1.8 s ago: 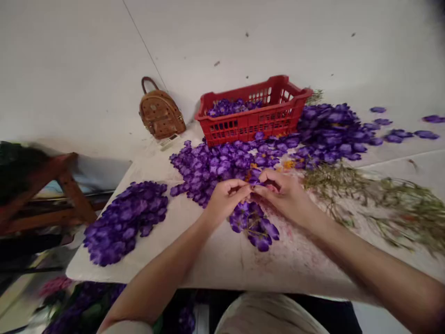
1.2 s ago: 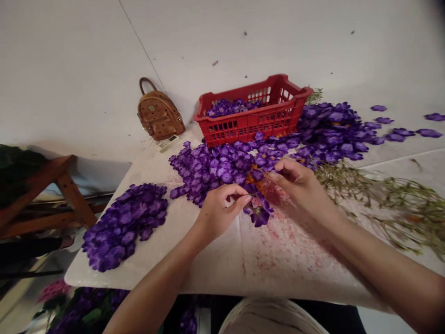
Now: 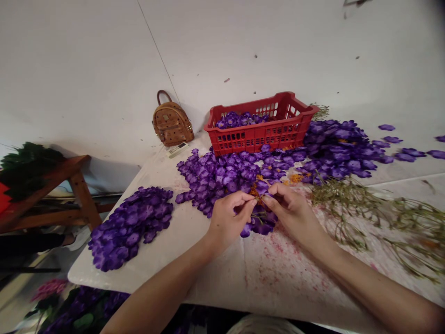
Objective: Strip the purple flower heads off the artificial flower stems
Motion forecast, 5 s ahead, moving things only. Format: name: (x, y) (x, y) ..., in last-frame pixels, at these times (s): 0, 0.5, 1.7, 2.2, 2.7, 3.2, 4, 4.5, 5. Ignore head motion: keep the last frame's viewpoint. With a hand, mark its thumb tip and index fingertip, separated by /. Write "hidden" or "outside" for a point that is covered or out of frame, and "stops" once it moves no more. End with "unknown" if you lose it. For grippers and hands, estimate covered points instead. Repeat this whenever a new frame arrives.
purple flower cluster on a branched stem: (259, 219) (260, 219) (258, 224) (247, 246) (258, 247) stops
small purple petal piece: hidden hidden hidden (231, 187) (234, 185) (238, 198) (254, 201) stops
left hand: (254, 201)/(256, 206) (252, 203)/(256, 208) (257, 210)/(257, 214) (233, 188)/(229, 186) (237, 184)/(235, 188) (237, 190)/(244, 195) (259, 194)/(261, 198) (258, 194)/(260, 198) (262, 195)/(261, 199)
right hand: (264, 196)/(271, 206) (261, 199)/(270, 207) (255, 207)/(271, 214) (250, 223)/(260, 228) (263, 201)/(267, 199) (273, 197)/(269, 194) (264, 195)/(260, 195) (263, 198)/(261, 195) (264, 197)/(260, 201)

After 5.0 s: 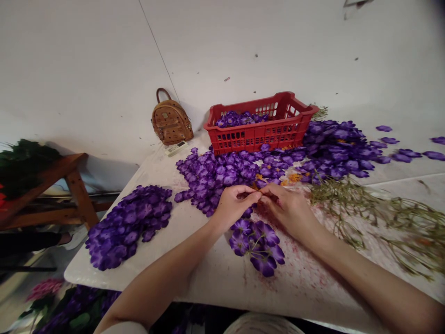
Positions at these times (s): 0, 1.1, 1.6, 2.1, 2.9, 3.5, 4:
small purple petal piece: (254, 199) (252, 192) (254, 197) (258, 197) stops
left hand: (262, 194)/(261, 198) (255, 195)/(254, 184) (255, 193)/(252, 197) (259, 196)/(254, 196) (260, 198)/(263, 200) (257, 195)/(257, 200) (264, 196)/(258, 201)
right hand: (263, 196)/(259, 200) (262, 193)/(264, 201) (263, 192)/(267, 202) (264, 194)/(266, 203) (262, 198)/(270, 202) (262, 194)/(270, 204) (264, 189)/(266, 197)

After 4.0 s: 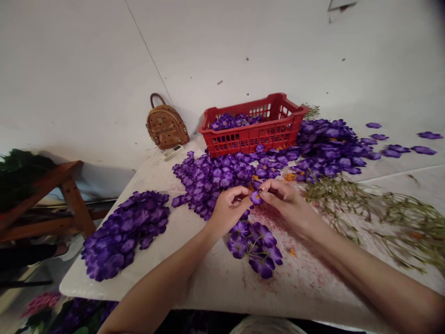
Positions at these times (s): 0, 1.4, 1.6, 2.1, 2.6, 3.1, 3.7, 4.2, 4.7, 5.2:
small purple petal piece: (256, 197) (257, 192) (258, 191) (258, 190) (258, 191) (257, 186) (257, 189) (259, 187) (259, 191) (259, 193)
purple petal layer: hidden hidden hidden hidden (190, 173) (228, 183) (254, 193) (258, 192) stops
left hand: (260, 197)/(254, 202) (204, 200)/(203, 185) (198, 186)/(195, 191) (190, 183)/(191, 193) (193, 172)/(193, 174) (224, 183)/(223, 189) (256, 191)/(252, 195) (253, 192)/(254, 193) (256, 193)/(255, 195) (260, 195)/(254, 201)
right hand: (259, 191)/(262, 198) (259, 195)/(265, 200) (260, 196)/(265, 201) (260, 196)/(265, 202) (260, 195)/(265, 202) (261, 188)/(265, 194) (260, 188)/(267, 197) (262, 189)/(268, 196) (264, 185)/(268, 194) (255, 199)/(258, 197)

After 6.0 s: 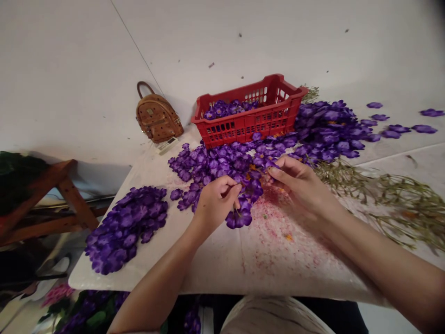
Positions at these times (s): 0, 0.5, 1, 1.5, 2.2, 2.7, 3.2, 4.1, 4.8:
purple flower cluster on a branched stem: (242, 202) (245, 190) (247, 191) (250, 192) (249, 191) (250, 194) (250, 192) (250, 187) (247, 185)
small purple petal piece: (266, 167) (265, 174) (271, 167) (258, 176) (257, 176) (258, 175) (257, 178) hidden hidden
left hand: (241, 185)/(239, 194) (243, 183)/(243, 184) (248, 186)/(249, 188) (252, 187)/(254, 188) stops
right hand: (269, 168)/(276, 176) (264, 175)/(275, 183) (272, 169)/(276, 178) (259, 180)/(266, 189) (259, 181)/(268, 191) (260, 181)/(268, 191) (259, 185)/(265, 191) (257, 189)/(268, 194) (256, 186)/(265, 196)

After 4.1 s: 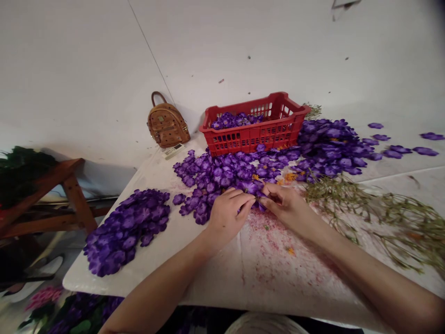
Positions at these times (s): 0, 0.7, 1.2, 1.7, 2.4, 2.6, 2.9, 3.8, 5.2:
purple flower cluster on a branched stem: (253, 197) (251, 194) (251, 194) (250, 193) (248, 195) (248, 194) (245, 185) (245, 195) (220, 95)
left hand: (253, 199)/(257, 203) (253, 197)/(256, 200) (253, 197)/(255, 200) (253, 196)/(256, 200) (248, 192)/(252, 193) (251, 194)/(254, 194) (239, 185)/(241, 183) (247, 194)/(244, 192) (226, 108)/(223, 114)
right hand: (260, 199)/(271, 204) (260, 196)/(267, 206) (258, 195)/(264, 205) (258, 194)/(264, 205) (255, 193)/(272, 203) (257, 193)/(273, 204) (271, 177)/(275, 190) (258, 192)/(256, 182) (273, 180)/(266, 185)

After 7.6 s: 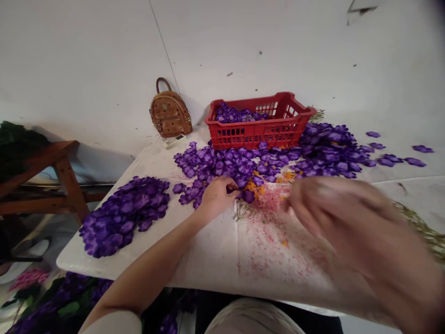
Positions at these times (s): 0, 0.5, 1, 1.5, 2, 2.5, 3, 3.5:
purple petal piece: (240, 186) (238, 187) (244, 181) (246, 182) (246, 183) (174, 186) hidden hidden
left hand: (237, 192)/(237, 192) (238, 181)/(240, 183) (243, 182)/(243, 181) (244, 182)/(245, 185) (244, 184)/(247, 185) (177, 185)/(173, 191) (229, 186)/(230, 182) (242, 184)/(242, 185)
right hand: (297, 184)/(304, 215) (243, 186)/(245, 191) (250, 183)/(253, 189) (249, 185)/(254, 192) (253, 186)/(255, 190) (267, 181)/(268, 186) (254, 190)/(255, 196) (277, 239)/(280, 239)

